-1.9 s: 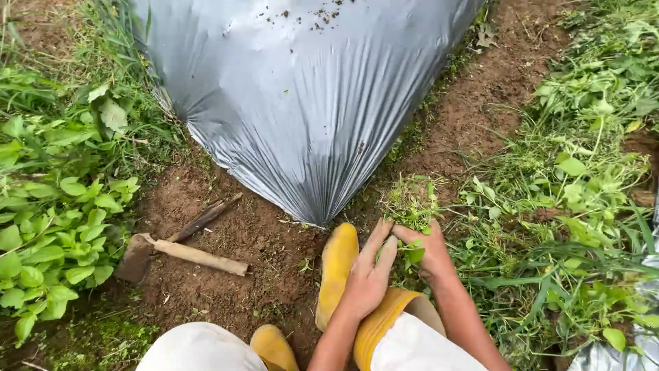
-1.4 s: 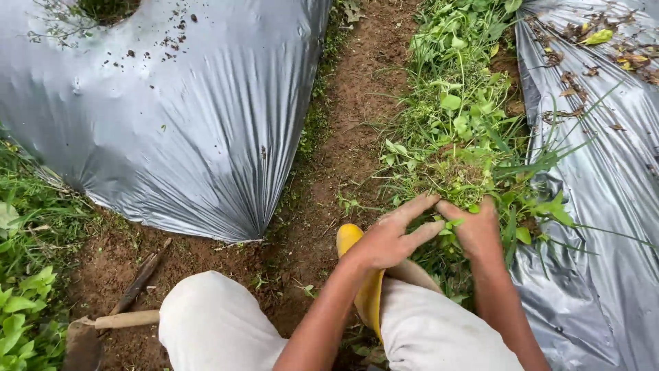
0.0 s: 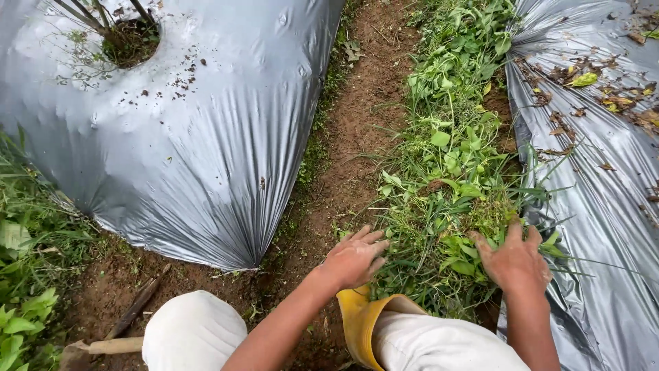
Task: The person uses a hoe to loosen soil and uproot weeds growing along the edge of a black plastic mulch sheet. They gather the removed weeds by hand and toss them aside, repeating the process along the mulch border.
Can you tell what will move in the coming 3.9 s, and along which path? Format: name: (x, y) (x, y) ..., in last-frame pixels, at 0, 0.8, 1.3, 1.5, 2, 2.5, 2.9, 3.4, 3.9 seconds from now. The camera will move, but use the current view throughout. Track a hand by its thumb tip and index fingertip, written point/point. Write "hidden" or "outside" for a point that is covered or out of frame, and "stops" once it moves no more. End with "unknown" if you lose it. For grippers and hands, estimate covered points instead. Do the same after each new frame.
small hoe with wooden handle: (103, 348) (103, 348) (103, 348) (103, 348) (103, 348) (109, 348) (101, 351) (106, 326) (82, 274)
bunch of pulled weeds: (482, 225) (413, 284) (413, 284) hidden hidden hidden hidden hidden hidden
left hand: (384, 261)/(389, 243) (221, 293)/(225, 263) (192, 298)/(193, 277) (142, 305)/(141, 283) (45, 329)/(55, 307) (12, 368)/(12, 351) outside outside outside
right hand: (474, 234)/(516, 219) (241, 291)/(241, 260) (214, 284)/(208, 276) (197, 285)/(187, 278) (179, 294)/(170, 283) (152, 355)/(162, 336) (137, 356)/(145, 347) (144, 336)/(155, 313) (124, 290)/(136, 270)

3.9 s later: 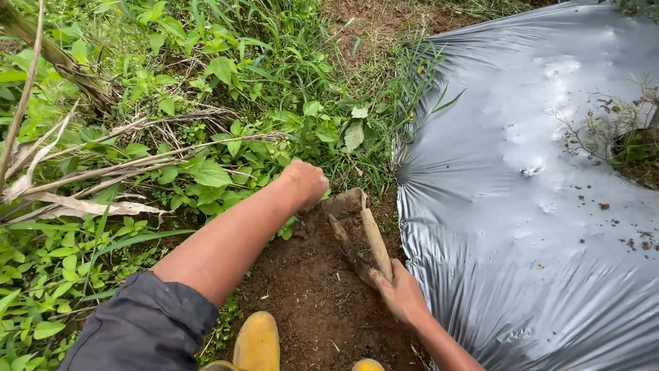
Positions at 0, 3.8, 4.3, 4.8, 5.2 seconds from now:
small hoe with wooden handle: (371, 229) (427, 81) (425, 129) (444, 125) (436, 128)
right hand: (373, 275)/(385, 263) (443, 138)/(458, 145) (406, 184)/(415, 194) (413, 177)/(420, 187) (404, 179)/(413, 187)

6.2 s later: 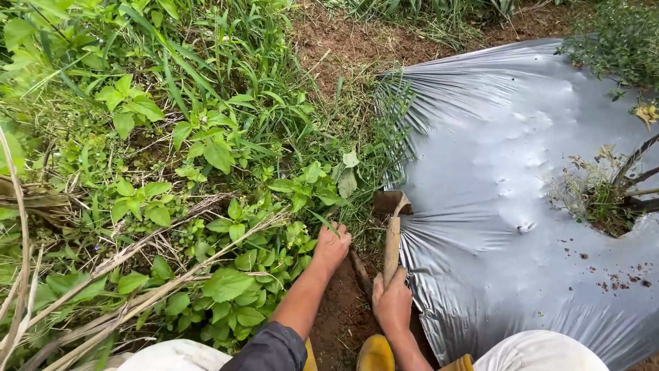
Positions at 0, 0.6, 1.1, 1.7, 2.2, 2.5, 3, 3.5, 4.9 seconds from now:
small hoe with wooden handle: (393, 233) (388, 230) (387, 232) (406, 227) (407, 225) (401, 231) (399, 236) (385, 244) (392, 252)
left hand: (323, 236)/(332, 228) (322, 237)/(327, 234) (327, 240)/(335, 237) (321, 252)/(332, 242) (325, 248)/(333, 240) (311, 236)/(334, 236) (308, 243)/(332, 238) (309, 243)/(334, 240) (337, 231)/(344, 226)
right hand: (380, 276)/(390, 282) (374, 274)/(383, 277) (375, 271)/(382, 279) (381, 262)/(392, 269) (382, 261)/(392, 270) (378, 269)/(385, 277) (378, 274)/(384, 281) (369, 281)/(377, 288) (373, 288)/(376, 296)

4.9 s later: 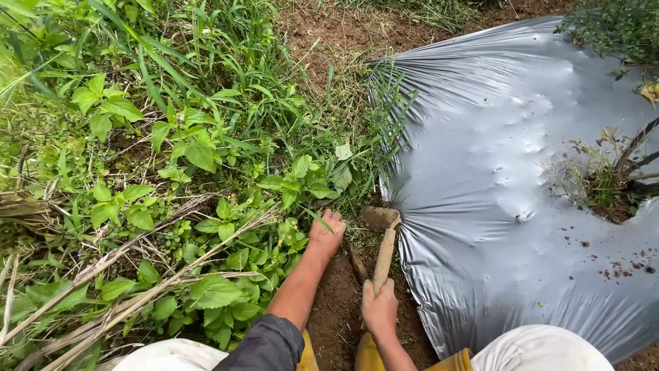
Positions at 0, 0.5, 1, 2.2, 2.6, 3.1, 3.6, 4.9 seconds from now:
small hoe with wooden handle: (387, 245) (398, 222) (379, 242) (380, 264) (369, 268) (383, 242) (351, 263) (428, 182)
left hand: (333, 225)/(340, 219) (324, 222)/(333, 215) (325, 232)/(336, 226) (293, 238)/(303, 225) (291, 237)/(291, 222) (289, 242)/(292, 227) (292, 250)/(297, 232) (354, 197)/(381, 185)
right hand: (368, 283)/(372, 290) (373, 263)/(380, 270) (363, 278)/(367, 281) (355, 298)/(356, 304) (346, 306)/(349, 309) (356, 283)/(358, 286) (338, 297)/(342, 295) (417, 222)/(426, 229)

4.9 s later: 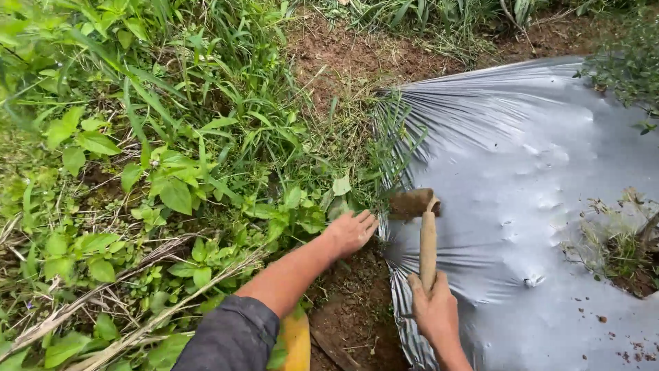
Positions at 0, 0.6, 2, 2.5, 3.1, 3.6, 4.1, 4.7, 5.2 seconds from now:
small hoe with wooden handle: (427, 233) (429, 235) (386, 263) (390, 252) (374, 274) (371, 271) (373, 265) (377, 242) (374, 254)
left hand: (349, 237)/(378, 226) (342, 230)/(350, 222) (331, 238)/(334, 239) (314, 235)/(325, 231) (310, 226)/(321, 222) (300, 227)/(301, 233) (297, 229)/(294, 235) (286, 245)/(303, 240) (287, 249)/(294, 242)
right hand: (413, 277)/(422, 284) (411, 279)/(422, 281) (367, 310)/(379, 314) (364, 300)/(373, 306) (355, 313)/(365, 318) (353, 311)/(362, 315) (357, 304)/(363, 311) (351, 280)/(357, 286) (349, 296)/(355, 298)

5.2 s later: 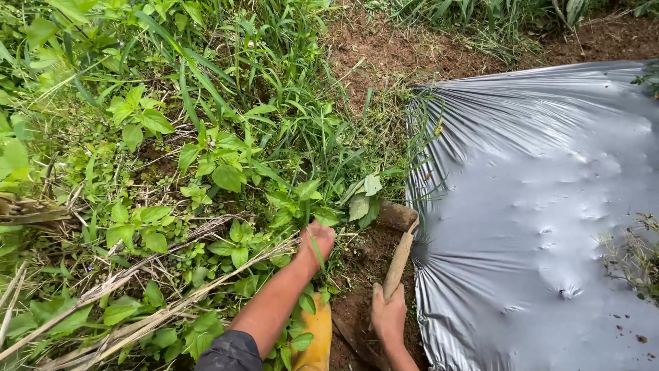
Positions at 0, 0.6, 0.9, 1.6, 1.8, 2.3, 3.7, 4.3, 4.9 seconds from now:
small hoe with wooden handle: (402, 250) (412, 274) (412, 266) (390, 208) (381, 231) (414, 210) (377, 220) (366, 220) (366, 250)
handful of grass and pale leaves: (364, 198) (364, 198) (346, 185) (354, 200) (354, 208) (337, 228) (333, 232) (336, 238) (333, 258)
left hand: (314, 239)/(320, 233) (365, 214)/(386, 194) (353, 197)/(362, 179) (356, 217)/(349, 208) (350, 225)/(347, 223) (323, 252)/(340, 246) (317, 250)/(319, 248) (312, 249)/(323, 246) (318, 277)/(324, 264)
right hand: (374, 290)/(379, 292) (380, 305)/(392, 308) (380, 300)/(389, 304) (372, 244)/(379, 244) (366, 271)/(374, 270) (379, 251)/(384, 254) (368, 258)/(372, 257) (359, 259)/(363, 256) (357, 297)/(359, 293)

